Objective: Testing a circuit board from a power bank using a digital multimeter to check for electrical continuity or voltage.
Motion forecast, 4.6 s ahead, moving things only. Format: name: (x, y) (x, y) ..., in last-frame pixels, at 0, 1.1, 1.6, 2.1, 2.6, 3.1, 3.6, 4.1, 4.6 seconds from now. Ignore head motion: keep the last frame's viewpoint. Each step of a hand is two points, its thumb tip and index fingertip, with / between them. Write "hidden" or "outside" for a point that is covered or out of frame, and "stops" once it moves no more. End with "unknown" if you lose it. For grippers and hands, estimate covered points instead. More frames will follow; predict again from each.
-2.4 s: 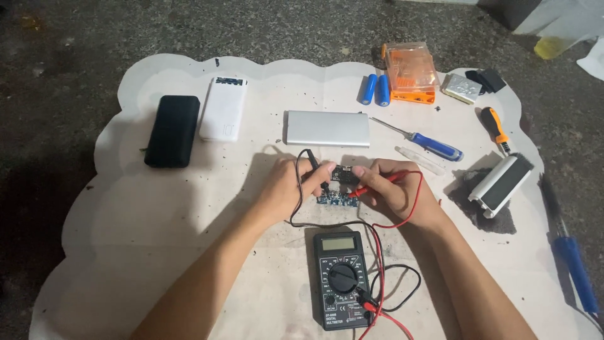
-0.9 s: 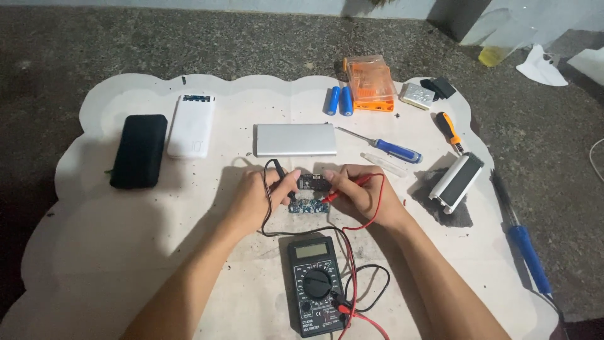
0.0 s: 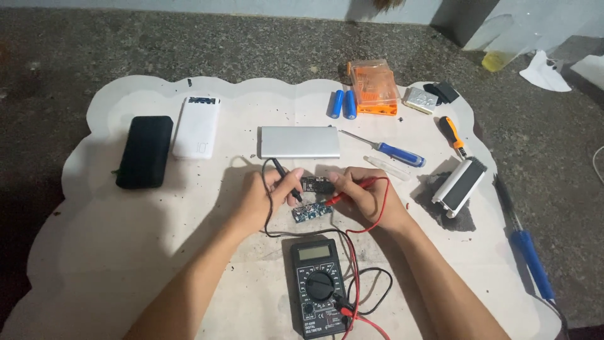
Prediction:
left hand: (303, 171)/(301, 194) (302, 174)/(300, 190) (305, 179)/(306, 190) (305, 175)/(306, 190) (307, 178)/(307, 192) (308, 179)/(304, 196) (298, 170)/(297, 191) (304, 179)/(299, 199) (302, 184)/(295, 205)
right hand: (329, 180)/(334, 200) (328, 180)/(341, 202) (324, 180)/(337, 201) (321, 180)/(335, 202) (322, 181)/(334, 202) (324, 179)/(336, 200) (332, 169)/(341, 197) (338, 172)/(348, 200) (339, 171)/(349, 199)

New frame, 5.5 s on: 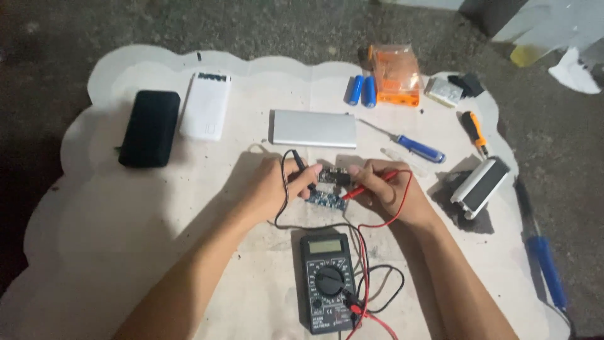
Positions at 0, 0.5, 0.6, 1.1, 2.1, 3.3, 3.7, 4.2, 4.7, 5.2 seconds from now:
black multimeter probe: (303, 168) (304, 164) (306, 170) (308, 192) (297, 181) (288, 174) (290, 176) (287, 169) (286, 166) (284, 164)
red multimeter probe: (369, 185) (369, 184) (368, 187) (368, 186) (366, 185) (368, 185) (365, 190) (363, 195) stops
left hand: (320, 168)/(313, 191) (323, 164)/(315, 186) (323, 171)/(314, 190) (326, 199)/(320, 206) (319, 182)/(311, 203) (307, 178)/(313, 187) (310, 180)/(315, 190) (307, 178)/(305, 178) (304, 173)/(301, 179) (300, 166)/(296, 175)
right hand: (345, 170)/(358, 196) (346, 170)/(360, 196) (345, 174)/(359, 198) (345, 173)/(355, 197) (349, 172)/(367, 195) (352, 173)/(372, 196) (351, 178)/(372, 202) (347, 183)/(365, 205) stops

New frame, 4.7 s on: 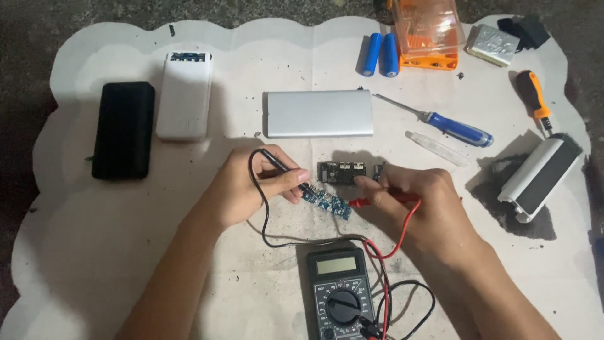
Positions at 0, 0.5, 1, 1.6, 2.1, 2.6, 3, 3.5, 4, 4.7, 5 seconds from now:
black multimeter probe: (284, 168) (281, 167) (292, 177) (307, 186) (287, 176) (286, 176) (291, 176) (303, 184) (299, 181) (287, 177) (286, 177)
red multimeter probe: (381, 199) (382, 202) (384, 200) (369, 227) (382, 194) (383, 197) (385, 197) (385, 199) (374, 204) (388, 181) (387, 183)
left hand: (307, 176)/(304, 182) (301, 169)/(298, 178) (314, 183)/(313, 187) (324, 191)/(319, 195) (310, 180)/(305, 188) (308, 183)/(303, 192) (314, 181)/(307, 190) (324, 189)/(317, 195) (324, 186)/(314, 197) (311, 183)/(308, 190) (311, 186)/(310, 189)
right hand: (360, 183)/(394, 212) (360, 184)/(389, 212) (360, 183)/(381, 210) (338, 203)/(362, 222) (352, 180)/(372, 206) (358, 180)/(383, 202) (360, 183)/(379, 203) (357, 182)/(375, 195) (342, 183)/(360, 209) (361, 174)/(378, 192) (357, 174)/(378, 195)

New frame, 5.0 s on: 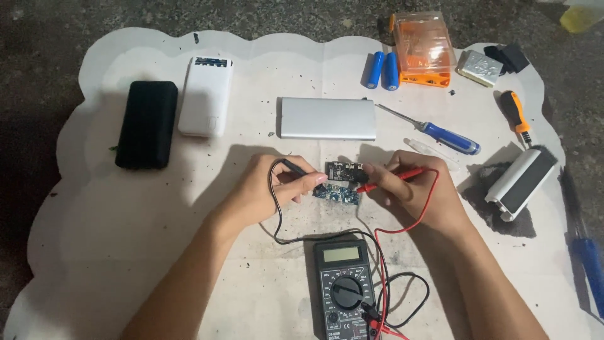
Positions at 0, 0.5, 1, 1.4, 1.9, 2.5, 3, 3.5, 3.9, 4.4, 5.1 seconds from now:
black multimeter probe: (298, 171) (297, 170) (298, 171) (295, 169) (295, 166) (302, 167) (309, 182) (307, 185) (303, 179) (297, 175) (302, 180)
red multimeter probe: (388, 180) (390, 183) (387, 188) (384, 192) (388, 187) (378, 178) (388, 160) (390, 156) (411, 151) (425, 130) (390, 159)
blue circuit board: (336, 194) (336, 194) (335, 194) (335, 194) (335, 194) (341, 182) (359, 174) (357, 173) (357, 170) (354, 166) (353, 171)
left hand: (321, 180)/(319, 183) (320, 180)/(318, 185) (320, 180)/(318, 185) (318, 177)/(316, 181) (316, 173)/(314, 179) (326, 174)/(325, 175) (341, 180)/(344, 173) (342, 177)/(343, 175) (336, 171)/(335, 168) (330, 167)/(329, 165) (335, 170)/(334, 168)
right hand: (361, 171)/(379, 192) (365, 177)/(380, 191) (372, 183)/(381, 193) (372, 188)/(380, 191) (374, 186)/(376, 185) (358, 194)/(364, 186) (372, 173)/(369, 183) (382, 169)/(374, 182) (388, 158)/(385, 162) (422, 138)/(392, 162) (365, 175)/(367, 170)

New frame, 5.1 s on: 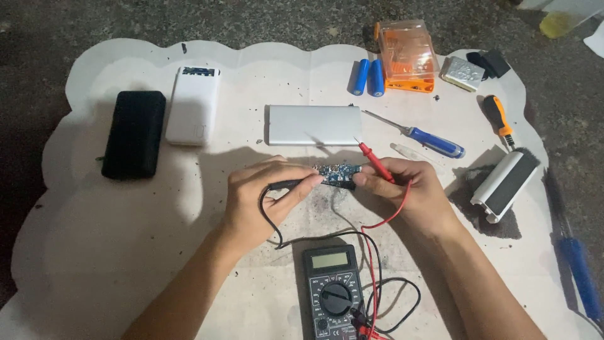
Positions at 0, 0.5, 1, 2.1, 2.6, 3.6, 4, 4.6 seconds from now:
black multimeter probe: (287, 184) (283, 169) (282, 163) (289, 171) (288, 188) (301, 185) stops
red multimeter probe: (376, 162) (370, 165) (374, 164) (385, 155) (386, 156) (371, 160) stops
blue circuit board: (338, 174) (335, 176) (338, 174) (346, 166) (342, 170) (344, 183) (343, 189) (343, 191)
left hand: (320, 174)/(319, 172) (310, 165)/(311, 170) (308, 157)/(310, 163) (314, 165)/(324, 158) (319, 176)/(326, 170) (336, 189)/(338, 176) (337, 192)/(343, 183) (332, 190)/(340, 183)
right hand: (352, 178)/(354, 174) (351, 185)/(356, 184) (359, 178)/(361, 186) (368, 172)/(372, 183) (365, 172)/(366, 177) (358, 172)/(358, 187) (362, 168)/(366, 191) (364, 173)/(371, 192)

